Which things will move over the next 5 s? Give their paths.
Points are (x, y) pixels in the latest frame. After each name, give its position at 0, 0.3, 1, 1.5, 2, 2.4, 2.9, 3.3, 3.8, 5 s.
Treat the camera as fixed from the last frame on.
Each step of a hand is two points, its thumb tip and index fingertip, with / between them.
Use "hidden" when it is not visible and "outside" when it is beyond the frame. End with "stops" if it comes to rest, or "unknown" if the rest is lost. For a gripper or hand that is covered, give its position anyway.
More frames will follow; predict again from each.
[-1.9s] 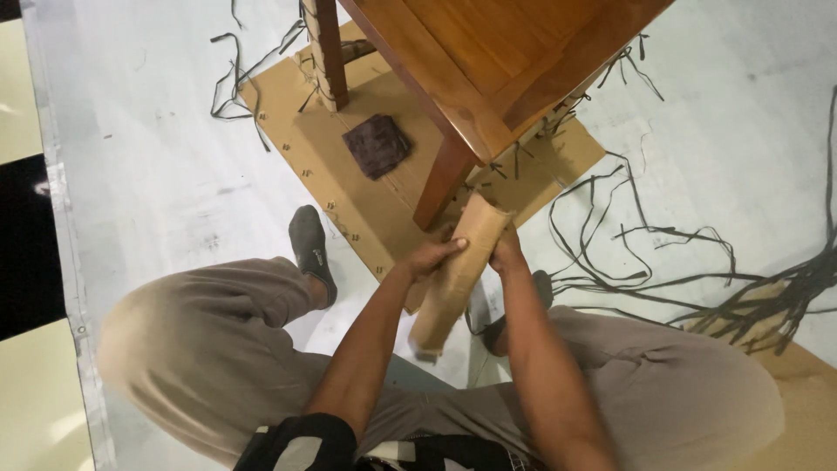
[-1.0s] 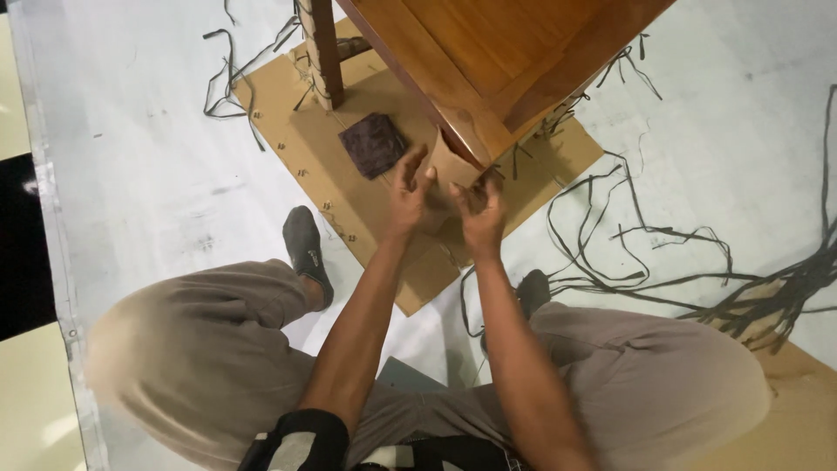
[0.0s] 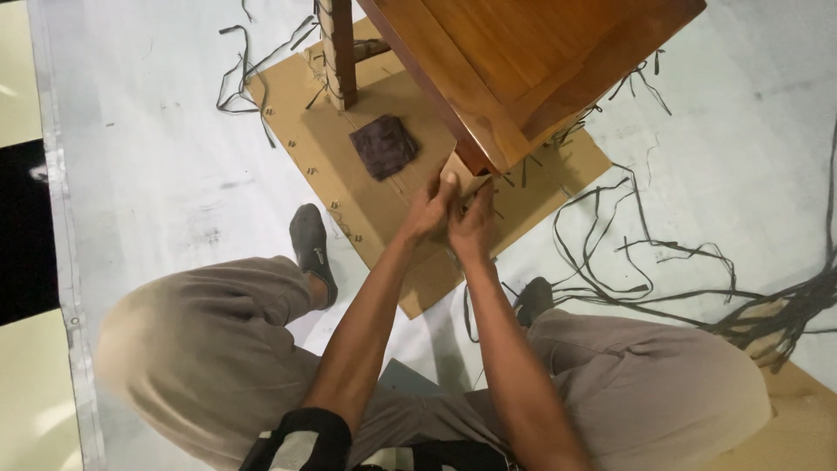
brown cardboard wrapping piece: (460, 181) (460, 181) (459, 182) (415, 209) stops
small bunch of black cords: (245, 79) (245, 79) (245, 79) (245, 79) (245, 79) (245, 79) (245, 79) (245, 79) (231, 94) (383, 241)
left hand: (456, 170)/(450, 163) (481, 197)/(464, 161) (474, 201)/(452, 154) (438, 212)/(409, 183) (376, 212)/(364, 206) (325, 190)/(317, 180) (259, 168)/(256, 150) (286, 136)/(236, 111) (251, 134)/(250, 139) (388, 261)/(386, 262)
right hand: (451, 194)/(483, 175) (447, 195)/(485, 173) (456, 200)/(479, 180) (430, 240)/(451, 232) (374, 270)/(385, 258) (364, 264)/(373, 257) (325, 244)/(346, 210) (315, 247)/(332, 212) (310, 246)/(326, 213) (397, 237)/(407, 252)

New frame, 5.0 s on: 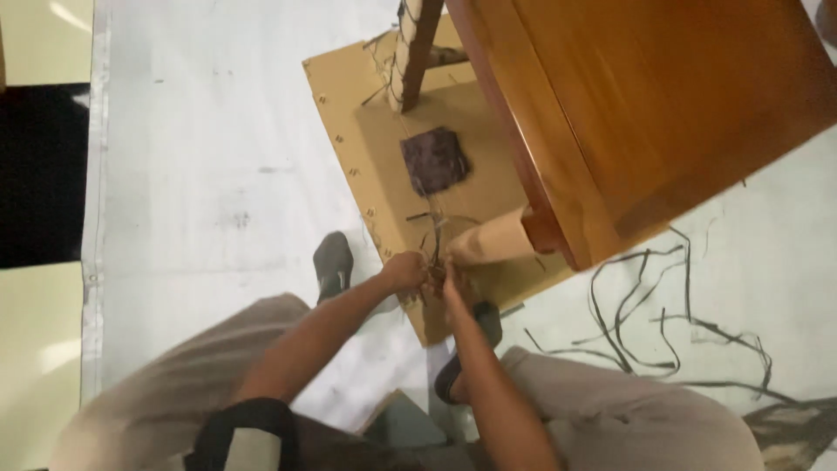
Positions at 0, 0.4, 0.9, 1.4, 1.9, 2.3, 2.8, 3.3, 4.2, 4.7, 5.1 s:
brown cardboard wrapping piece: (493, 239) (493, 239) (493, 239) (493, 239) (493, 239) (503, 235) (514, 229) (517, 234) (537, 246) (545, 249) (545, 249)
small bunch of black cords: (430, 255) (438, 259) (433, 263) (436, 262) (442, 255) (449, 263) stops
black cord: hidden hidden hidden hidden (470, 268) (534, 252) (544, 261) (533, 254) (501, 208) (486, 212) (502, 232)
left hand: (426, 273)/(422, 271) (417, 277)/(417, 283) (415, 249)/(422, 243) (461, 303)/(467, 283) (463, 249)/(461, 247) (520, 256)/(477, 203) (540, 243)/(516, 196) (543, 248)/(524, 201) (502, 202)/(508, 208) (503, 209)/(502, 207) (519, 219)/(515, 224)
right hand: (440, 249)/(445, 264) (452, 278)/(456, 278) (456, 274)/(458, 276) (455, 252)/(461, 251) (474, 272)/(474, 268) (561, 274)/(558, 277) (586, 262)/(578, 267) (546, 252)/(551, 228) (484, 241)/(524, 210) (528, 234)/(573, 208) (544, 228)/(544, 242)

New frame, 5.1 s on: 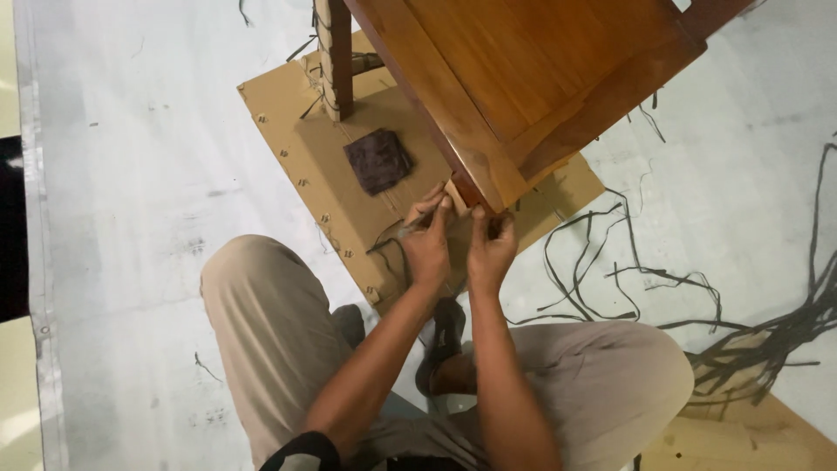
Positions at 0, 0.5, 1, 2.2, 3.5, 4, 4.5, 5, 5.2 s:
black cord: (438, 212) (450, 213) (451, 206) (452, 215) (450, 208) (452, 212) (459, 201) (462, 200) (469, 201)
left hand: (448, 196)/(448, 202) (446, 220)/(443, 221) (451, 230)/(450, 232) (441, 216)/(442, 232) (449, 222)/(450, 215) (435, 218)/(434, 223) (427, 192)/(426, 197) (427, 195)/(426, 202) (444, 204)/(447, 209)
right hand: (475, 202)/(480, 216) (463, 223)/(461, 224) (452, 213)/(453, 214) (461, 227)/(457, 219) (461, 223)/(456, 216) (457, 231)/(459, 213) (481, 218)/(480, 216) (484, 209)/(484, 206) (482, 210)/(485, 205)

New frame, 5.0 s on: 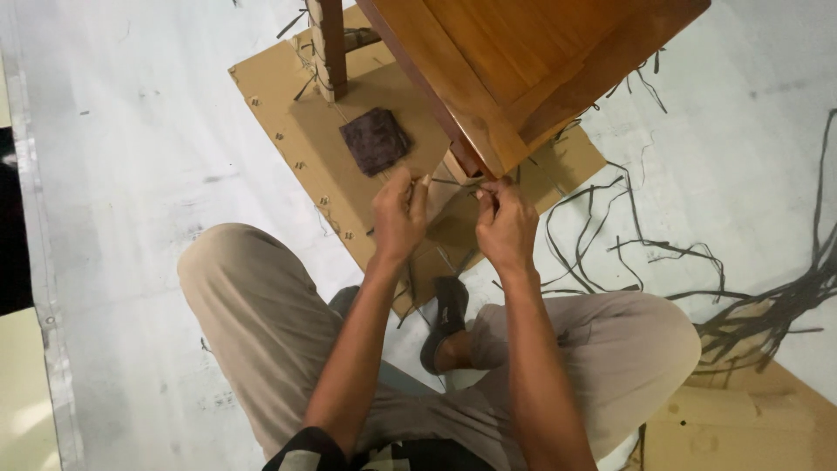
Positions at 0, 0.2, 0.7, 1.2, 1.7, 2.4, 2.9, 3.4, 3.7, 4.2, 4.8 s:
left hand: (425, 180)/(424, 188) (442, 189)/(445, 194) (445, 194)/(452, 202) (456, 207)/(456, 213) (450, 195)/(464, 186) (456, 191)/(459, 189) (455, 189)/(456, 188) (451, 184)/(456, 181) (457, 193)/(454, 189) (443, 178)/(445, 184) (440, 165)/(441, 174)
right hand: (483, 194)/(483, 191) (481, 195)/(484, 190) (479, 201)/(480, 195) (466, 210)/(461, 199) (464, 200)/(462, 197) (465, 200)/(473, 193) (464, 197)/(468, 191) (456, 204)/(456, 193) (457, 203)/(452, 194) (460, 203)/(460, 199) (463, 218)/(466, 219)

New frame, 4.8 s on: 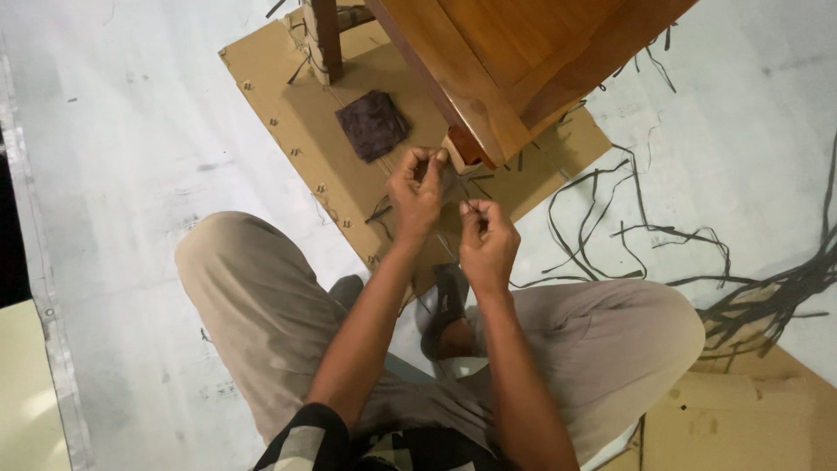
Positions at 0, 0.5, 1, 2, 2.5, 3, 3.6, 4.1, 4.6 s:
small bunch of black cords: (381, 213) (381, 213) (398, 220) (411, 255) stops
black cord: hidden hidden hidden (438, 221) (458, 217) (452, 200) (456, 204) (484, 160) (483, 171)
left hand: (440, 154)/(440, 163) (392, 158)/(396, 164) (403, 246)/(399, 249) (439, 222)/(419, 197) (457, 223)/(451, 225) (436, 201)/(437, 204) (436, 205)/(438, 203) (423, 163)/(422, 158) (450, 132)/(459, 128)
right hand: (464, 207)/(466, 208) (444, 226)/(444, 226) (414, 258)/(416, 252) (448, 218)/(448, 218) (501, 203)/(496, 207) (481, 203)/(476, 198) (470, 211)/(475, 208) (554, 152)/(556, 146) (490, 142)/(494, 140)

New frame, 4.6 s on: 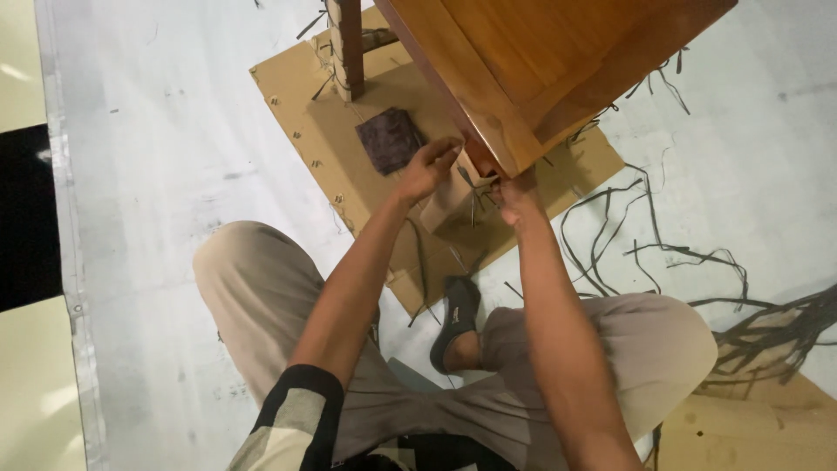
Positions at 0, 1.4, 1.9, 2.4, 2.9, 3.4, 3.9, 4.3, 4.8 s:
black cord: (489, 191) (451, 207) (451, 212) (450, 213) (451, 204) (453, 198) (448, 195) (449, 204) (468, 212)
left hand: (456, 152)/(464, 148) (451, 209)/(449, 213) (454, 216)/(450, 219) (447, 219)/(449, 216) (432, 213)/(433, 205) (413, 184)/(416, 181) (411, 152)/(411, 137) (447, 159)/(452, 151) (455, 176)/(459, 167)
right hand: (496, 161)/(501, 159) (456, 205)/(459, 209) (457, 205)/(461, 210) (456, 209)/(457, 212) (457, 214)/(455, 216) (478, 210)/(480, 201) (450, 221)/(443, 202) (452, 222)/(450, 215) (483, 205)/(479, 214)

